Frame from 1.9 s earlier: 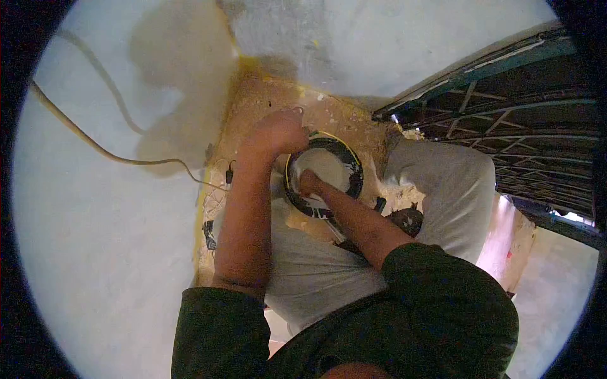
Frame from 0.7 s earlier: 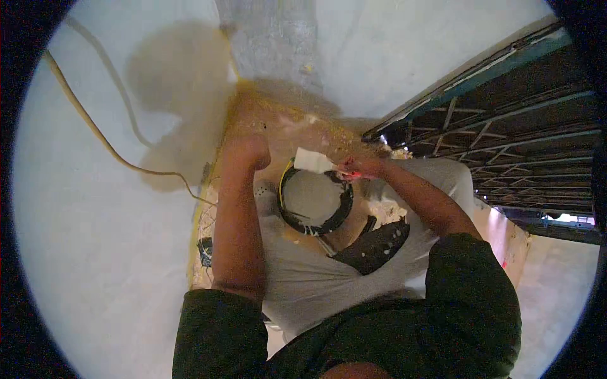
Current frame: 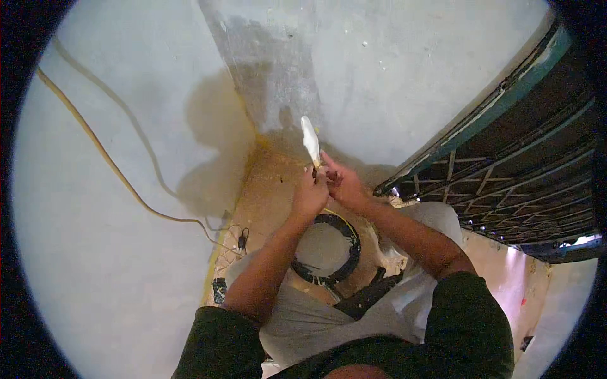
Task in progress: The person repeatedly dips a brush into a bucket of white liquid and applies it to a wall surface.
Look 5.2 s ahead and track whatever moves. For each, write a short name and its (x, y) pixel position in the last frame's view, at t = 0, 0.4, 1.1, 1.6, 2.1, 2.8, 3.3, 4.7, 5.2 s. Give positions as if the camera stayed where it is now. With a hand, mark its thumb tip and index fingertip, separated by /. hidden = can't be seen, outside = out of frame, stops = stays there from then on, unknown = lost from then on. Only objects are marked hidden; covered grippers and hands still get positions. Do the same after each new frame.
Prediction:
paintbrush with red-tipped handle: (313, 152) (312, 123) (336, 144) (350, 80) (354, 133) (347, 71) (323, 139) (332, 136) (334, 98)
left hand: (322, 169)/(320, 171) (319, 136)/(326, 138) (332, 163)/(327, 169) (348, 100)/(354, 110) (350, 142)/(348, 153) (342, 90)/(347, 101) (321, 144)/(322, 150) (328, 146)/(327, 153) (329, 113)/(334, 121)
right hand: (318, 184)/(319, 155) (344, 151)/(354, 125) (379, 133)/(379, 125) (381, 134)/(380, 126) (379, 135)/(378, 128) (387, 147)/(384, 141) (366, 160)/(367, 157) (356, 176)/(355, 168) (357, 178)/(359, 175)

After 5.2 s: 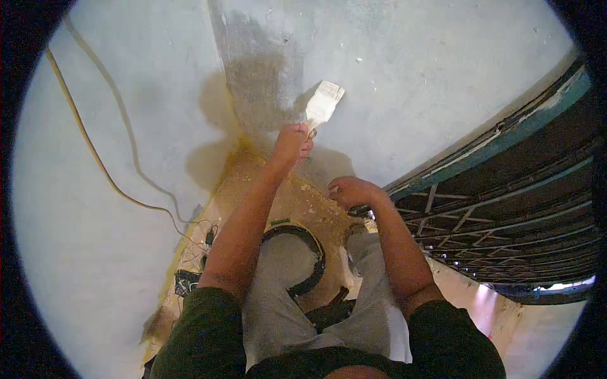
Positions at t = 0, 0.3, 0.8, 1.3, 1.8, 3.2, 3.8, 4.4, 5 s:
paintbrush with red-tipped handle: (319, 112) (305, 140) (301, 168) (326, 119) (292, 110) (309, 161) (309, 175) (304, 157) (314, 172)
left hand: (310, 127)/(314, 135) (299, 148)/(299, 157) (294, 170)/(292, 174) (321, 134)/(315, 137) (280, 115)/(282, 131) (301, 171)/(301, 178) (311, 183)/(307, 186) (300, 171)/(300, 176) (317, 179)/(312, 179)
right hand: (328, 197)/(333, 194) (327, 195)/(334, 189) (318, 195)/(324, 187) (324, 195)/(329, 190) (340, 199)/(344, 193) (317, 204)/(324, 203) (320, 203)/(328, 201) stops

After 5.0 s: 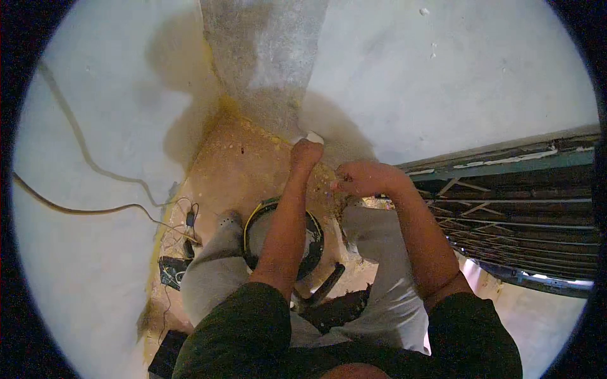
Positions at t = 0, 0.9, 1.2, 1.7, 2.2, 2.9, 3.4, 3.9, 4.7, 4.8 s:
paintbrush with red-tipped handle: (312, 139) (300, 130) (292, 141) (301, 136) (309, 123) (309, 152) (312, 143) (306, 154) (291, 117) (286, 118)
left hand: (316, 148)/(309, 148) (290, 139)/(291, 149) (285, 150)/(284, 156) (301, 142)/(294, 146) (294, 136)/(294, 143) (307, 161)/(302, 162) (308, 156)/(309, 163) (305, 162)/(301, 167) (278, 133)/(282, 143) (274, 128)/(278, 138)
right hand: (333, 189)/(341, 182) (329, 195)/(338, 189) (325, 188)/(329, 182) (321, 192)/(326, 187) (320, 191)/(325, 187) (322, 189)/(326, 182) (340, 192)/(346, 186) stops

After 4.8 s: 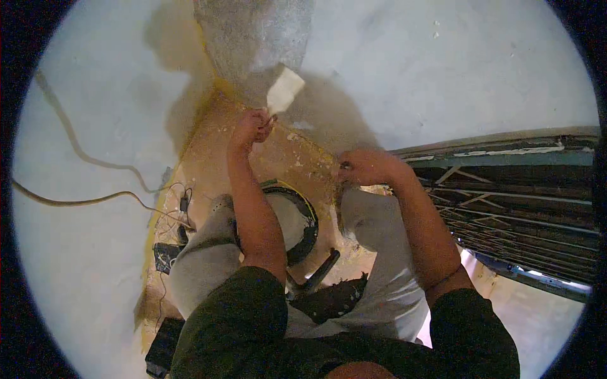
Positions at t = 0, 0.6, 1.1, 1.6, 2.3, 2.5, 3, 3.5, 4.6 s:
paintbrush with red-tipped handle: (279, 99) (293, 134) (295, 131) (301, 98) (366, 88) (294, 165) (295, 163) (309, 217) (278, 219)
left hand: (266, 110)/(270, 120) (286, 138)/(286, 143) (287, 144)/(282, 146) (293, 106)/(293, 121) (355, 106)/(365, 133) (292, 182)/(304, 187) (299, 189)/(305, 193) (236, 191)/(227, 189) (257, 212)/(241, 189)
right hand: (335, 175)/(343, 170) (329, 173)/(332, 164) (335, 174)/(342, 168) (357, 175)/(361, 166) (345, 181)/(350, 179) (322, 204)/(313, 199) (297, 210)/(284, 203) (330, 246)/(325, 239) (287, 224)/(292, 230)

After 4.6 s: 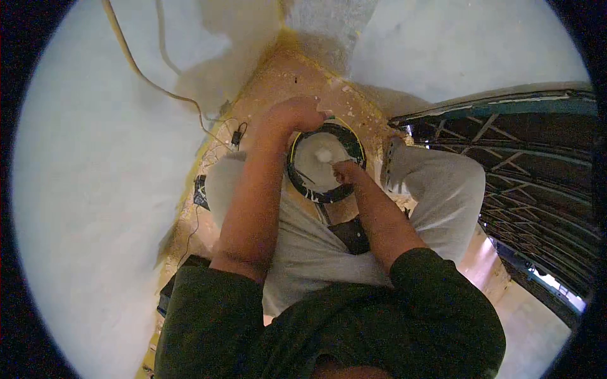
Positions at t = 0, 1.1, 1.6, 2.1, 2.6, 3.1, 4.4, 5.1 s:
paintbrush with red-tipped handle: (327, 159) (311, 172) (306, 168) (305, 167) (306, 165) (323, 154) (348, 44) (379, 14)
left hand: (329, 115)/(314, 101) (334, 116)/(319, 101) (335, 116)/(320, 101) (338, 115)/(323, 101) (338, 115)/(321, 101) (317, 96)/(307, 83) (372, 59)/(378, 66) (380, 28)/(380, 36)
right hand: (335, 165)/(339, 170) (315, 172)/(318, 172) (310, 165)/(314, 168) (311, 170)/(314, 170) (310, 168)/(314, 169) (336, 162)/(336, 162) (382, 76)/(373, 85) (408, 55)/(413, 55)

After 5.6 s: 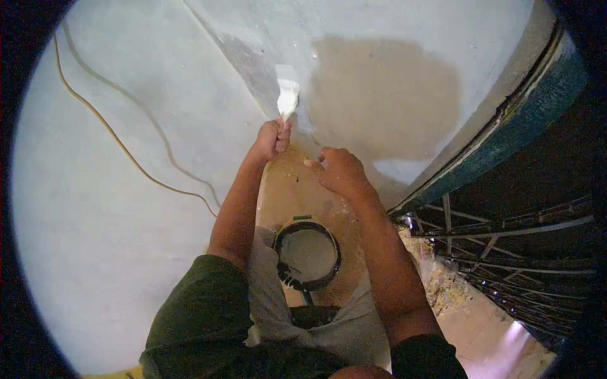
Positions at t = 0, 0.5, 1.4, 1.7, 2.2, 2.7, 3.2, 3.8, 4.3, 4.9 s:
paintbrush with red-tipped handle: (286, 104) (273, 96) (302, 140) (259, 78) (292, 123) (305, 146) (291, 112) (318, 162) (298, 117) (314, 161)
left hand: (285, 122)/(285, 125) (265, 113)/(266, 122) (293, 144)/(293, 152) (249, 97)/(250, 102) (290, 134)/(290, 143) (297, 159)/(293, 162) (285, 128)/(283, 137) (304, 177)/(301, 176) (288, 132)/(285, 141) (307, 170)/(301, 175)
right hand: (307, 167)/(325, 166) (304, 175)/(320, 171) (303, 181)/(318, 176) (304, 178)/(319, 174) (309, 181)/(321, 178) (306, 183)/(316, 180) (310, 188)/(324, 185) (313, 185)/(326, 180) (320, 188)/(334, 183) (322, 188)/(337, 187)

